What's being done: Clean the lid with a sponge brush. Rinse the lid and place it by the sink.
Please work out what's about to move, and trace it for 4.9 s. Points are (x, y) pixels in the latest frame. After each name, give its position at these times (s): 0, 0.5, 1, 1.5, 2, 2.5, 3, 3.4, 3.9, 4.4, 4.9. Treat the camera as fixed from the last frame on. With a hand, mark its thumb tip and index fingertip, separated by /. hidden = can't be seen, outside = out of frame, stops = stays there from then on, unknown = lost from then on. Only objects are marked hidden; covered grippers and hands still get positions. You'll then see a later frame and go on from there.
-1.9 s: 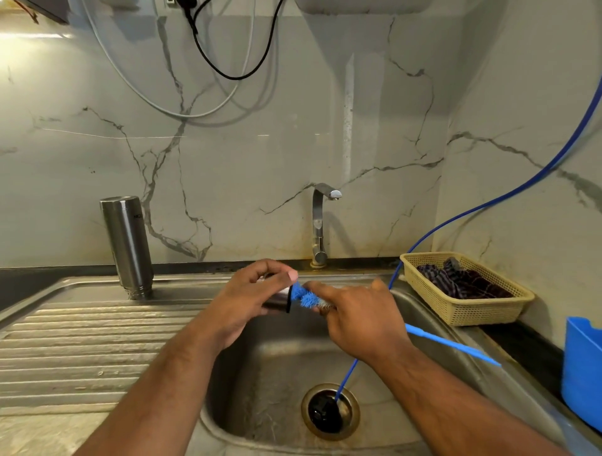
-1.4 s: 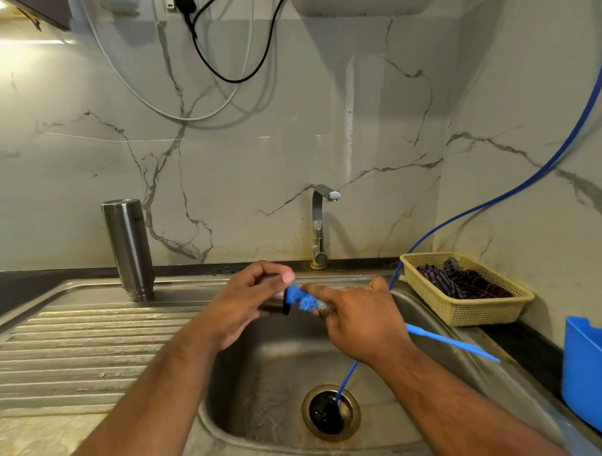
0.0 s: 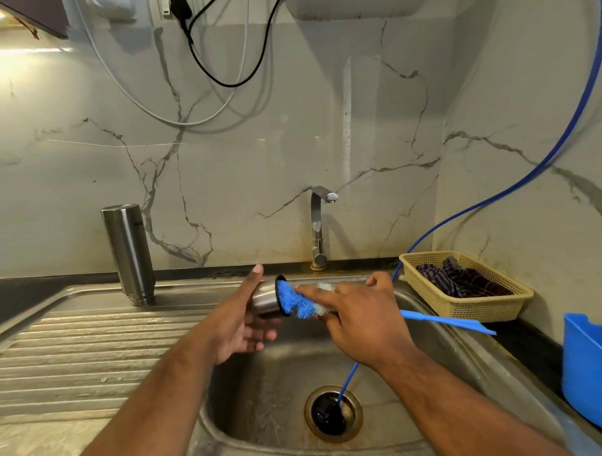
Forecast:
steel cup-shaped flask lid: (267, 296) (272, 294) (255, 275) (263, 289) (334, 300) (388, 332) (380, 342) (372, 337) (323, 302) (341, 303) (337, 302)
blue sponge bottle brush: (308, 306) (311, 303) (333, 280) (315, 270) (483, 228) outside outside outside outside hidden hidden
left hand: (264, 272)/(283, 301) (266, 266)/(286, 291) (266, 285)/(254, 255) (272, 282)/(250, 273) (353, 309)/(338, 280) (408, 344)/(394, 309) (399, 353)/(386, 321) (391, 346)/(375, 318) (337, 295)/(323, 294) (321, 282)/(327, 259) (326, 255)/(327, 246)
right hand: (322, 301)/(301, 268) (325, 298)/(306, 265) (336, 291)/(337, 258) (325, 288)/(325, 249) (532, 229)/(472, 217) outside outside/(567, 278) outside/(524, 249) (323, 336)/(318, 282) (328, 317)/(343, 295) (326, 308)/(342, 293)

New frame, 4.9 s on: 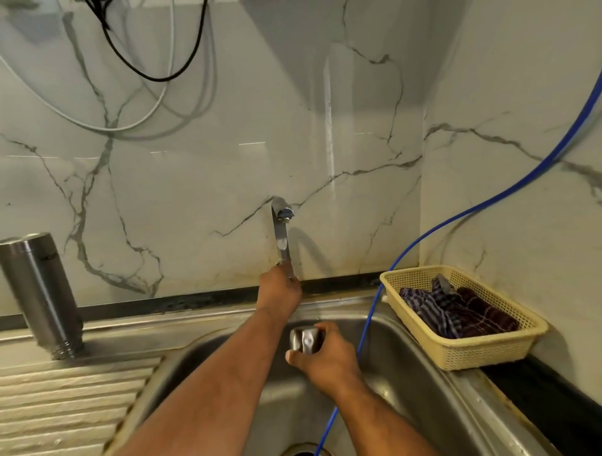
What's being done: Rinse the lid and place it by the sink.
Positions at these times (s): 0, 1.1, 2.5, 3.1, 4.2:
steel cup-shaped flask lid: (306, 340) (298, 338) (310, 327) (308, 310) (291, 320)
left hand: (292, 280)/(295, 267) (286, 328)/(300, 335) (281, 318)/(301, 326) (306, 353)/(313, 343) (285, 308)/(298, 312)
right hand: (290, 351)/(312, 326) (281, 352)/(300, 308) (298, 344)/(314, 303) (315, 329)/(309, 281) (299, 311)/(295, 326)

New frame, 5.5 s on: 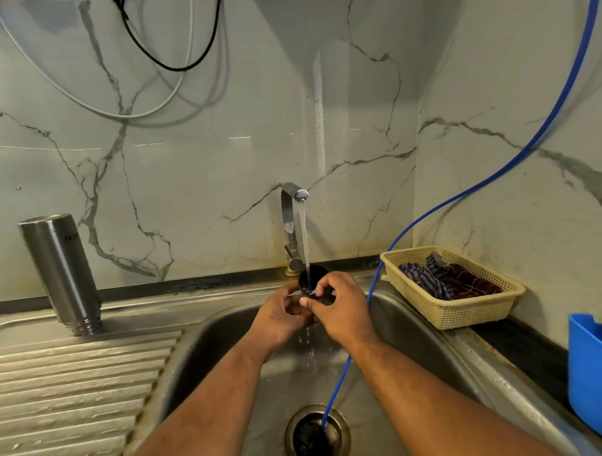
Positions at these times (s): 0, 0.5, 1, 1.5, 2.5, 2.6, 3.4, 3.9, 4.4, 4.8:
steel cup-shaped flask lid: (316, 283) (309, 295) (298, 299) (313, 292) (294, 266) (277, 286) (216, 298) (128, 310) stops
left hand: (315, 320)/(308, 287) (325, 310)/(311, 277) (286, 287)/(306, 305) (289, 309)/(308, 320) (303, 337)/(291, 321) (275, 349)/(268, 329) (150, 357)/(149, 338) (114, 369)/(119, 346) (193, 348)/(190, 329) (270, 388)/(280, 354)
right hand: (302, 302)/(318, 296) (329, 282)/(311, 307) (311, 279)/(308, 295) (304, 307)/(320, 270) (278, 285)/(291, 228) (267, 311)/(274, 257) (206, 307)/(218, 278) (122, 320)/(130, 292) (214, 338)/(212, 326) (319, 438)/(295, 398)

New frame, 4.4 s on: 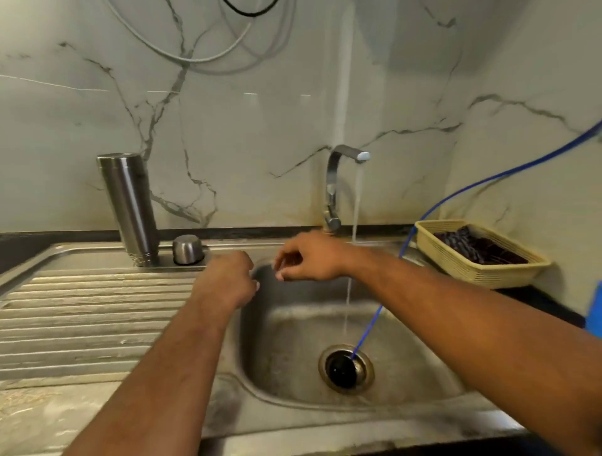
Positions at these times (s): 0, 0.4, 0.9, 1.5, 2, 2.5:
black flask stopper lid: (340, 369) (340, 369) (333, 322) (343, 288) (346, 283) (354, 268)
left hand: (258, 284)/(252, 268) (329, 319)/(332, 295) (322, 305)/(325, 284) (314, 242)/(320, 211) (329, 245)/(340, 199) (334, 291)/(319, 254)
right hand: (278, 276)/(274, 267) (353, 366)/(329, 336) (332, 329)/(341, 317) (346, 300)/(349, 275) (346, 293)/(348, 267) (350, 249)/(359, 257)

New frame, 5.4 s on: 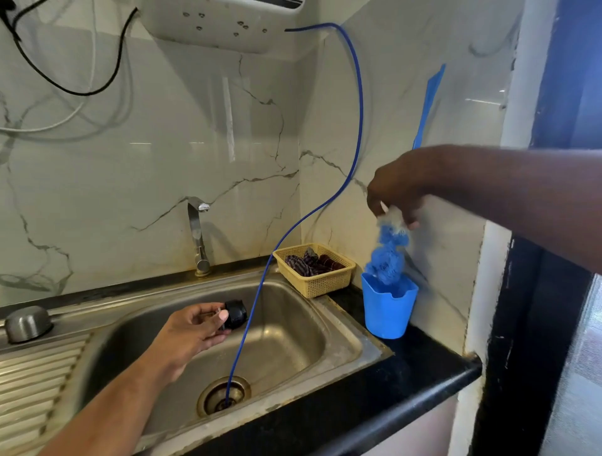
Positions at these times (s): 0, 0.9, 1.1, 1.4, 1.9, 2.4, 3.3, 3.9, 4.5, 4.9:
blue sponge bottle brush: (393, 235) (194, 287) (200, 295) (202, 290) (198, 291) (196, 292) (196, 280) (195, 285) (191, 288) (187, 285)
black flask stopper lid: (233, 314) (151, 309) (157, 314) (162, 308) (161, 307) (159, 307) (158, 294) (135, 274) (135, 268) (133, 263)
left hand: (225, 319)/(225, 309) (139, 298)/(144, 295) (145, 303)/(149, 304) (149, 301)/(152, 302) (147, 299)/(152, 302) (147, 301)/(151, 302) (147, 287)/(157, 296) (132, 285)/(144, 283) (137, 281)/(151, 279) (135, 278)/(146, 278)
right hand: (409, 226)/(380, 212) (199, 292)/(189, 272) (210, 297)/(198, 279) (209, 293)/(199, 273) (206, 294)/(198, 273) (205, 297)/(197, 276) (203, 293)/(195, 264) (206, 296)/(194, 269) (201, 299)/(191, 269) (195, 294)/(187, 264)

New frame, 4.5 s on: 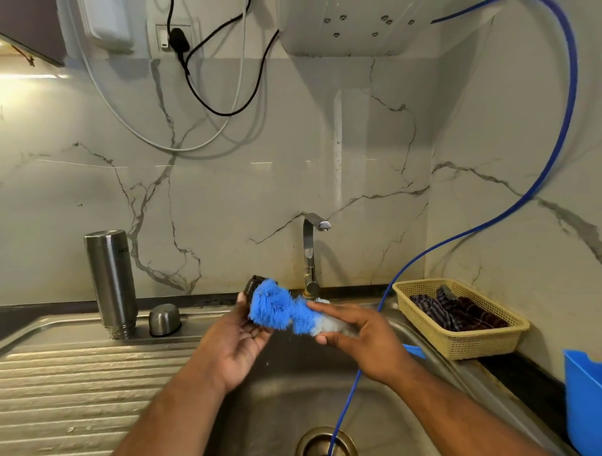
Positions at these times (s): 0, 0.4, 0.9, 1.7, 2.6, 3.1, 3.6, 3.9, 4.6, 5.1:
blue sponge bottle brush: (304, 318) (300, 313) (309, 291) (309, 296) (301, 297) (302, 292) (292, 297) (292, 294) (275, 303) (283, 312)
black flask stopper lid: (253, 288) (252, 281) (265, 290) (256, 305) (260, 310) (254, 288) (238, 282) (250, 290) (261, 316) (226, 293)
left hand: (253, 303)/(266, 302) (252, 299)/(262, 300) (249, 284)/(260, 276) (241, 292)/(256, 285) (246, 293)/(260, 289) (243, 295)/(258, 278) (242, 291)/(254, 278) (254, 292)/(271, 282) (260, 302)/(277, 315) (234, 299)/(246, 310)
right hand: (316, 337)/(309, 299) (311, 330)/(306, 292) (317, 308)/(315, 274) (316, 316)/(304, 293) (312, 319)/(303, 292) (312, 310)/(310, 276) (304, 314)/(300, 281) (304, 317)/(299, 280) (294, 326)/(279, 286) (296, 339)/(284, 298)

